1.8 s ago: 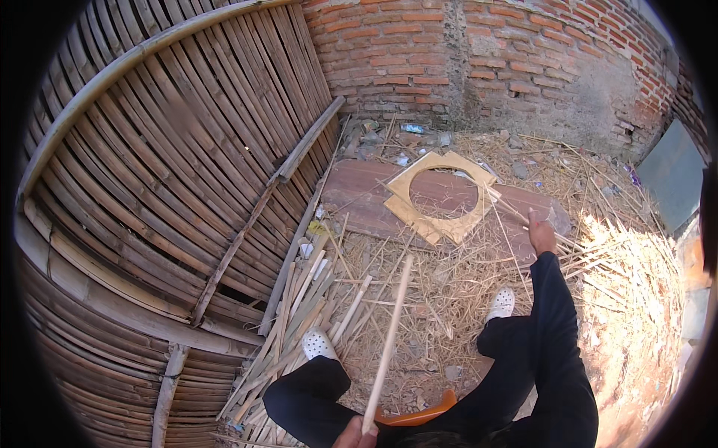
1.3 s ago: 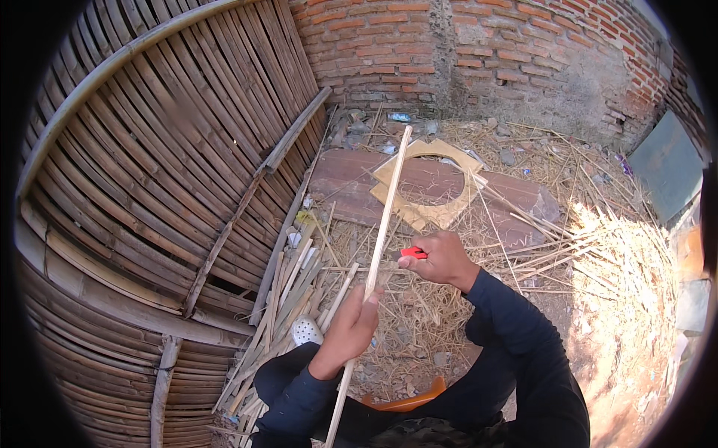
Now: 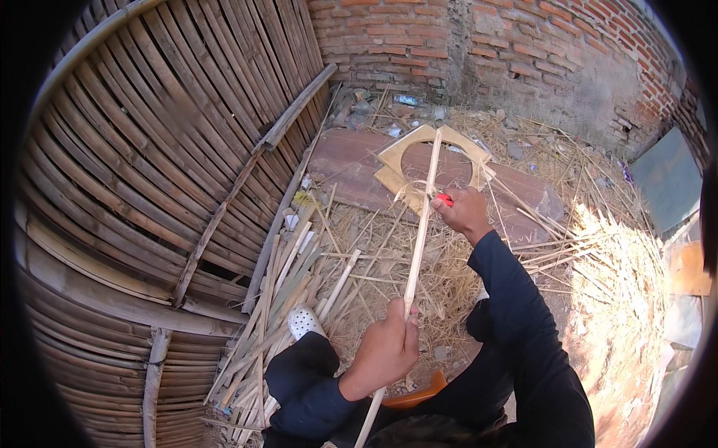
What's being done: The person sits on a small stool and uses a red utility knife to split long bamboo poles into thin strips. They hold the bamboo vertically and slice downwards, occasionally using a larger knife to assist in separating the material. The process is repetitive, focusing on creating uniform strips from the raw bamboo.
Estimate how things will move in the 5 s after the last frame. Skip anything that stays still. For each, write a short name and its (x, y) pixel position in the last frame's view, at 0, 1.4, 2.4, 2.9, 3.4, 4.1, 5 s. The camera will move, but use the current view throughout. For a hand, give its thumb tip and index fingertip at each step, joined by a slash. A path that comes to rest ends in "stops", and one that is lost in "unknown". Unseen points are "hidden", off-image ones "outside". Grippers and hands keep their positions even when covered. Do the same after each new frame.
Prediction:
long pale bamboo strip: (412, 286) (378, 304) (365, 296) (390, 286) (405, 286) (425, 315) (389, 279)
red utility knife: (443, 198) (449, 202) (431, 223) (411, 260) (430, 220) (473, 191) (410, 252)
left hand: (416, 319)/(412, 313) (369, 377)/(377, 376) (367, 331)/(380, 322) (401, 292)/(410, 285) (411, 318)/(417, 300) (411, 383)/(420, 367) (393, 292)/(402, 285)
right hand: (429, 206)/(450, 206) (440, 204)/(455, 210) (419, 227)/(436, 233) (398, 269)/(424, 258) (409, 236)/(433, 233) (464, 191)/(483, 196) (396, 266)/(418, 255)

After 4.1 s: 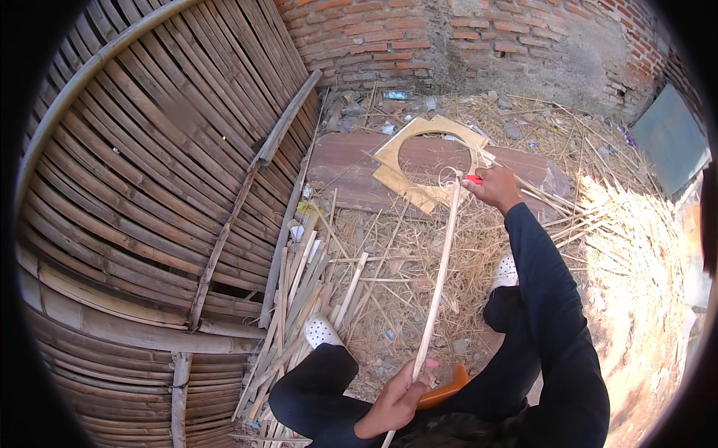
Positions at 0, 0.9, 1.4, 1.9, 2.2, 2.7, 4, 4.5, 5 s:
long pale bamboo strip: (433, 314) (392, 282) (391, 288) (378, 285) (391, 297) (380, 292) (389, 297) (392, 294) (395, 294)
red utility knife: (473, 179) (412, 252) (414, 229) (394, 286) (413, 217) (406, 248) (409, 263) (409, 277) (411, 272)
left hand: (424, 383)/(433, 367) (397, 294)/(407, 286) (399, 310)/(393, 295) (385, 313)/(374, 294) (390, 321)/(380, 304) (388, 326)/(376, 304) (393, 322)/(399, 307) (395, 326)/(395, 309) (397, 339)/(394, 319)
right hand: (464, 180)/(484, 183) (398, 267)/(421, 254) (396, 250)/(420, 243) (383, 296)/(407, 277) (394, 235)/(421, 230) (391, 255)/(419, 245) (395, 277)/(422, 263) (397, 287)/(425, 273) (399, 274)/(427, 263)

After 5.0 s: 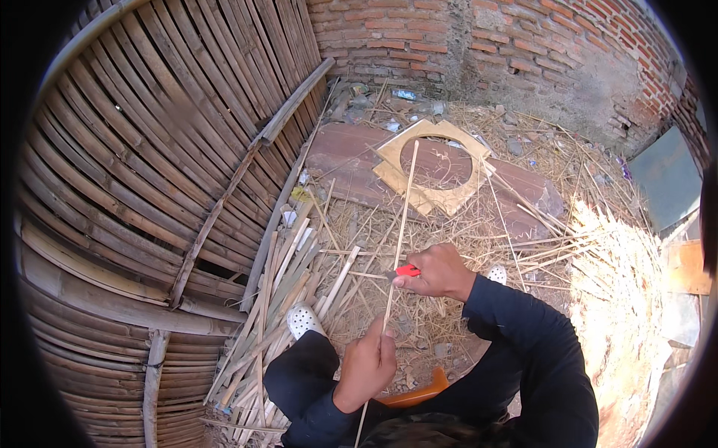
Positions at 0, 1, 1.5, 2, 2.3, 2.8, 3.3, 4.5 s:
red utility knife: (407, 271) (405, 302) (398, 286) (400, 287) (402, 271) (395, 302) (398, 295) (400, 288)
left hand: (391, 336)/(388, 316) (379, 329)/(391, 318) (377, 322)/(379, 305) (383, 327)/(381, 306) (384, 322)/(380, 302) (387, 336)/(386, 321) (383, 334)/(381, 312) (385, 345)/(385, 327)
right hand: (396, 271)/(423, 263) (395, 310)/(422, 292) (386, 303)/(413, 280) (387, 303)/(414, 283) (389, 288)/(420, 267) (386, 306)/(412, 291) (385, 304)/(415, 288) (390, 289)/(416, 276)

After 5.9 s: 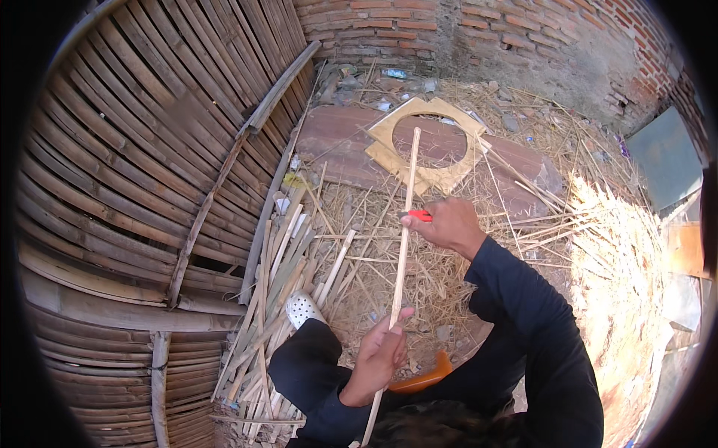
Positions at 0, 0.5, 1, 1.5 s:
long pale bamboo strip: (399, 286) (380, 288) (390, 290) (434, 301)
red utility knife: (420, 215) (397, 278) (410, 229) (476, 158)
left hand: (396, 326)/(407, 310) (390, 329)/(396, 309) (401, 344)/(397, 314) (422, 375)/(425, 349)
right hand: (398, 241)/(429, 236) (384, 286)/(412, 273) (396, 248)/(423, 238) (457, 159)/(475, 170)

